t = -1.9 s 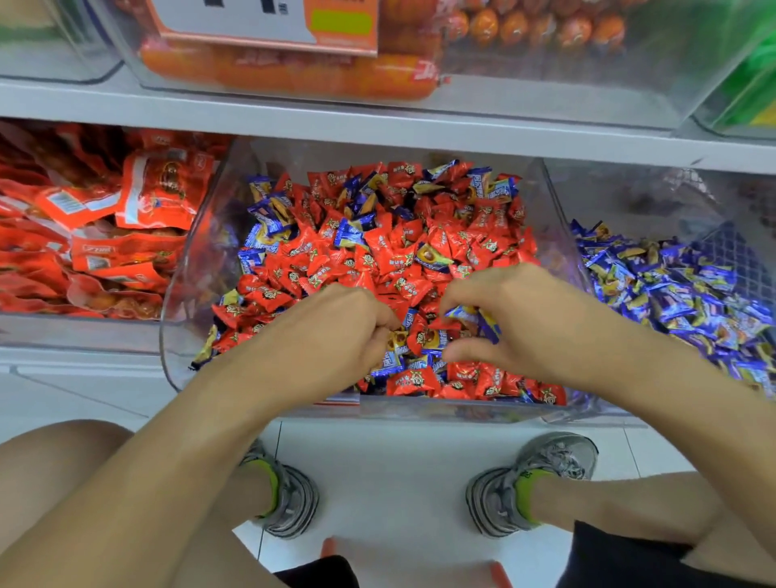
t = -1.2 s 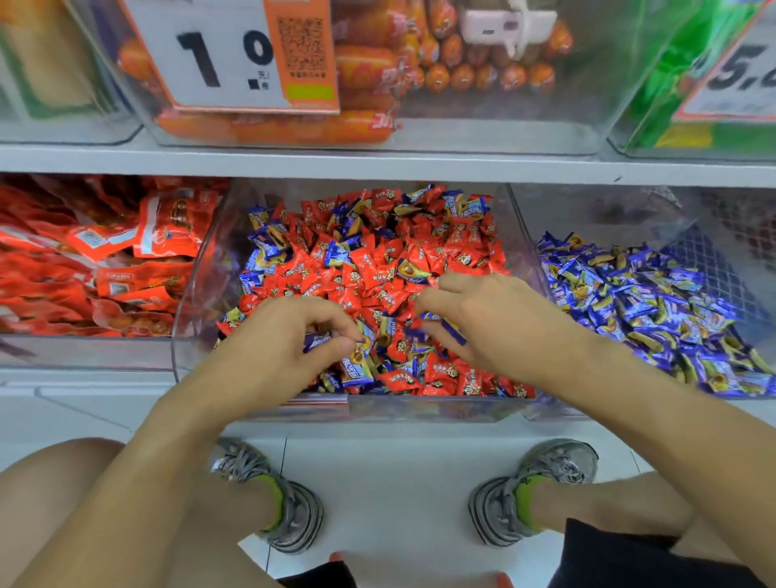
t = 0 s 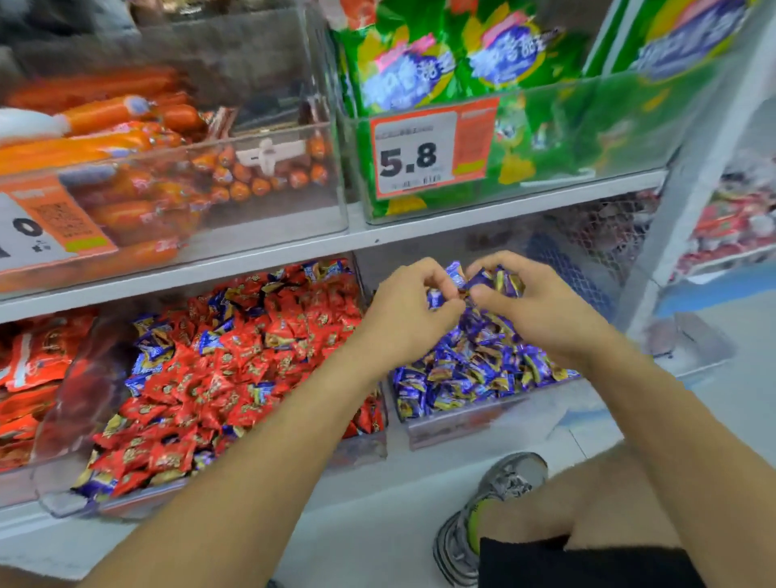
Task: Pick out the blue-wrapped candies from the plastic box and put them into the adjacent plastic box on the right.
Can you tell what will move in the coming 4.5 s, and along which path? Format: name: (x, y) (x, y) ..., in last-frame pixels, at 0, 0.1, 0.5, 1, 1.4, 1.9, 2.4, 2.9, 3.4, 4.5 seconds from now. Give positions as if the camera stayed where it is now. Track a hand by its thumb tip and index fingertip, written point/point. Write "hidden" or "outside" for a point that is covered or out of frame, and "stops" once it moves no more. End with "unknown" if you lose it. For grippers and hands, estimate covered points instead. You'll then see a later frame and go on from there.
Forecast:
handful of blue-wrapped candies: (497, 282) (518, 277) hidden hidden hidden hidden hidden hidden hidden hidden
handful of blue-wrapped candies: (446, 285) (469, 297) hidden hidden hidden hidden hidden hidden hidden hidden
handful of blue-wrapped candies: hidden hidden hidden hidden hidden (237, 411) (240, 417) (234, 370) (246, 357) (296, 387)
handful of blue-wrapped candies: hidden hidden hidden hidden hidden hidden hidden (214, 439) (223, 425) (253, 398)
left hand: (460, 305)/(451, 296) (489, 324)/(483, 286) (329, 375)/(343, 372) (247, 437)/(258, 407) (199, 400)/(195, 369) (217, 447)/(223, 428) (201, 439)/(202, 434) (227, 449)/(240, 417) (226, 426)/(235, 419) (270, 401)/(265, 378)
right hand: (473, 288)/(468, 281) (495, 293)/(485, 276) (493, 283)/(478, 273) (255, 432)/(241, 416) (255, 440)/(247, 422) (231, 427)/(199, 405) (223, 437)/(222, 414) (219, 386)/(215, 387) (245, 369)/(220, 366) (283, 409)/(275, 389)

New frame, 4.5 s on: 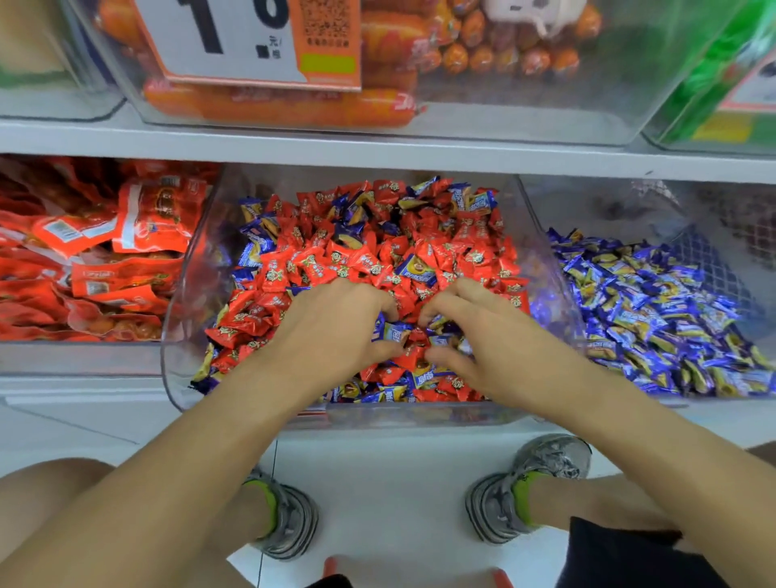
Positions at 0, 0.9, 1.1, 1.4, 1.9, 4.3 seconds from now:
handful of blue-wrapped candies: (446, 330) (657, 270) (640, 265) (554, 261) (690, 255) hidden
handful of blue-wrapped candies: (388, 329) (551, 259) (566, 254) (476, 278) (619, 246) hidden
left hand: (413, 338)/(400, 309) (581, 262)/(564, 256) (596, 265)/(592, 245) (496, 290)/(486, 285) (663, 257)/(635, 249) (350, 399)/(357, 356)
right hand: (428, 351)/(418, 325) (619, 255)/(635, 245) (610, 270)/(617, 251) (520, 268)/(539, 254) (657, 261)/(660, 252) (366, 372)/(347, 355)

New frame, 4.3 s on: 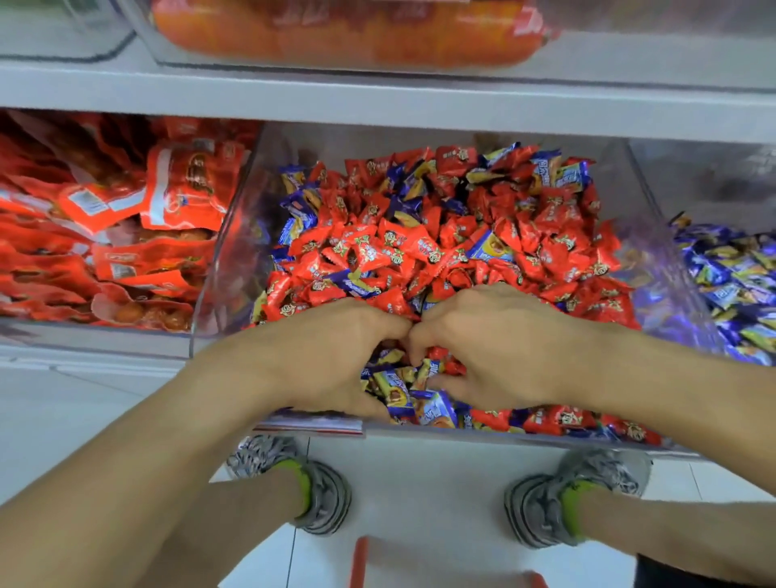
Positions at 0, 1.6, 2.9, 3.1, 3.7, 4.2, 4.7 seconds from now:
handful of blue-wrapped candies: hidden (386, 380) (714, 302) outside hidden hidden hidden
handful of blue-wrapped candies: hidden (325, 346) (584, 272) (750, 242) hidden hidden hidden
left hand: (400, 409)/(408, 357) (323, 342)/(347, 350) (623, 275)/(649, 261) outside (437, 339)/(374, 300) (372, 345)/(283, 279) (402, 308)/(319, 239)
right hand: (420, 381)/(397, 359) (375, 401)/(353, 390) (641, 313)/(658, 258) outside (739, 318)/(715, 300) (284, 320)/(273, 262) (438, 364)/(398, 301)

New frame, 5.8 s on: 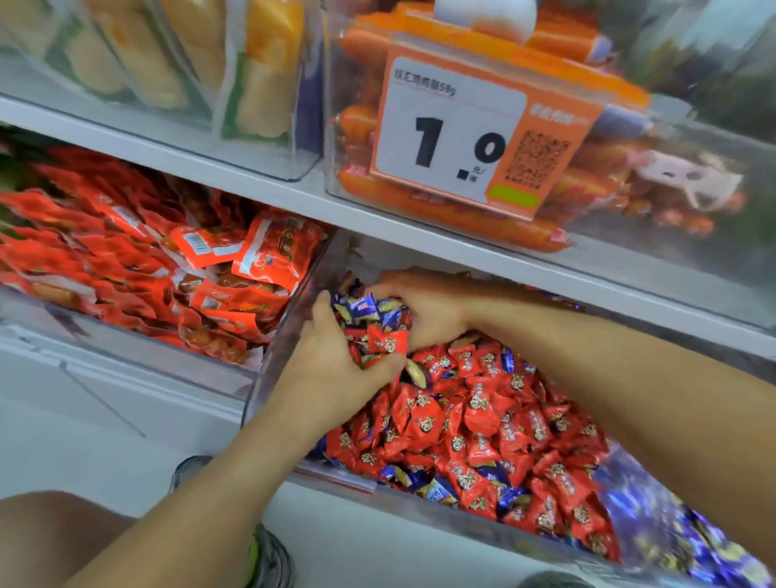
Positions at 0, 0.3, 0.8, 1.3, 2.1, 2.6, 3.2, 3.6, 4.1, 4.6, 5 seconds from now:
handful of red and blue candies: (375, 325) (430, 365) (456, 364) hidden hidden hidden hidden hidden hidden hidden hidden
handful of blue-wrapped candies: hidden hidden (396, 357) (380, 312) (369, 350) (387, 347) (396, 345) (402, 414) (396, 410) (399, 416) (460, 390)
handful of blue-wrapped candies: hidden hidden hidden (559, 431) (489, 348) (464, 350) (488, 386) (479, 421) (469, 459) (549, 444) (578, 466)
left hand: (406, 359)/(328, 285) (447, 395)/(431, 308) (417, 363)/(440, 332) (384, 315)/(404, 295) (404, 372)/(394, 368) (397, 361)/(404, 360) (413, 359)/(397, 350) (422, 443)/(423, 403) (399, 417)/(405, 391) (429, 437)/(404, 406) (531, 412)/(513, 419)
right hand: (378, 348)/(373, 326) (437, 415)/(413, 355) (500, 393)/(493, 373) (529, 472)/(539, 407) (451, 367)/(474, 345) (456, 355)/(426, 346) (449, 394)/(466, 383) (437, 455)/(437, 448) (438, 455)/(432, 440) (535, 410)/(536, 437) (571, 435)/(561, 452)

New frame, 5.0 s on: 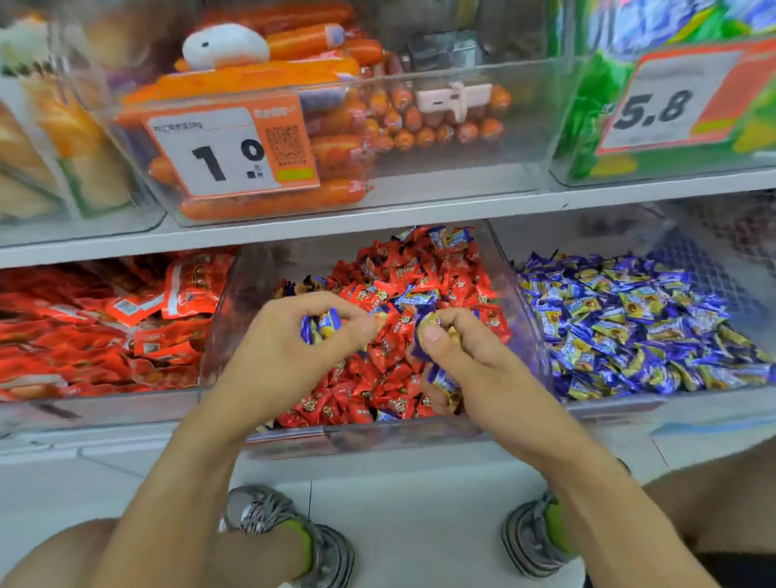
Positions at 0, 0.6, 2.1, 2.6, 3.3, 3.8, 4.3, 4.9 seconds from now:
handful of blue-wrapped candies: (436, 346) (697, 268) hidden hidden hidden hidden hidden hidden
handful of blue-wrapped candies: hidden hidden hidden (327, 294) (371, 310) (346, 304) (304, 292) (326, 289)
handful of blue-wrapped candies: hidden hidden (423, 290) (445, 276) (423, 285) (398, 282) (399, 267) (377, 295)
left hand: (379, 321)/(375, 331) (657, 360)/(645, 284) (371, 305)/(369, 279) (348, 300)/(343, 276) (387, 325)/(390, 291) (379, 330)/(359, 313) (321, 293)/(337, 293) (325, 265)/(323, 278)
right hand: (423, 326)/(423, 340) (656, 278)/(654, 250) (426, 285)/(420, 277) (421, 274)/(430, 273) (402, 287)/(428, 287) (383, 292)/(374, 275) (385, 274)/(366, 268) (367, 301)/(371, 291)

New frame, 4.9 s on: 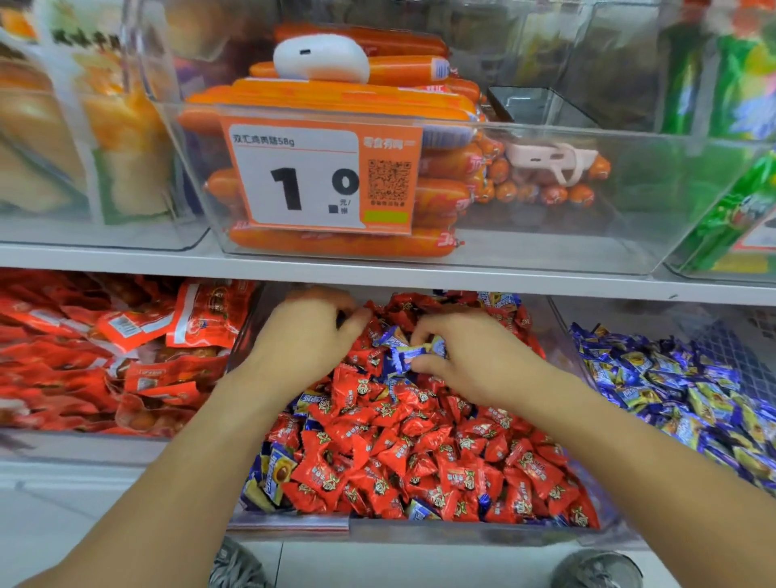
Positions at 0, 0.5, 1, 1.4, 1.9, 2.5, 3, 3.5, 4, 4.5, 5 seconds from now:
handful of blue-wrapped candies: (369, 341) (396, 343) (694, 386) hidden hidden hidden hidden hidden hidden hidden hidden
handful of blue-wrapped candies: (420, 353) (483, 356) (747, 384) hidden hidden hidden hidden hidden hidden hidden hidden
handful of red and blue candies: hidden hidden hidden hidden (461, 306) (432, 316) (432, 366) hidden hidden hidden hidden
handful of blue-wrapped candies: hidden hidden hidden hidden hidden hidden hidden (431, 377) (432, 351) (440, 341) (418, 329)
handful of blue-wrapped candies: hidden hidden hidden hidden hidden hidden hidden (531, 377) (535, 374) (508, 375) (481, 343)
left hand: (368, 311)/(361, 324) (440, 342)/(441, 351) (694, 382)/(713, 368) (599, 351)/(564, 306) (506, 379)/(484, 347) (435, 336)/(417, 324) (463, 407)/(453, 315) (435, 391)/(430, 366) (433, 357)/(429, 355) (437, 343)/(434, 363) (420, 315)/(413, 351)
right hand: (408, 359)/(412, 347) (465, 361)/(468, 351) (716, 382)/(714, 379) (704, 377)/(690, 334) (492, 312)/(476, 293) (415, 335)/(414, 300) (457, 383)/(422, 340) (488, 388)/(482, 362) (490, 384)/(482, 366) (509, 372)/(507, 379) (476, 341)/(496, 347)

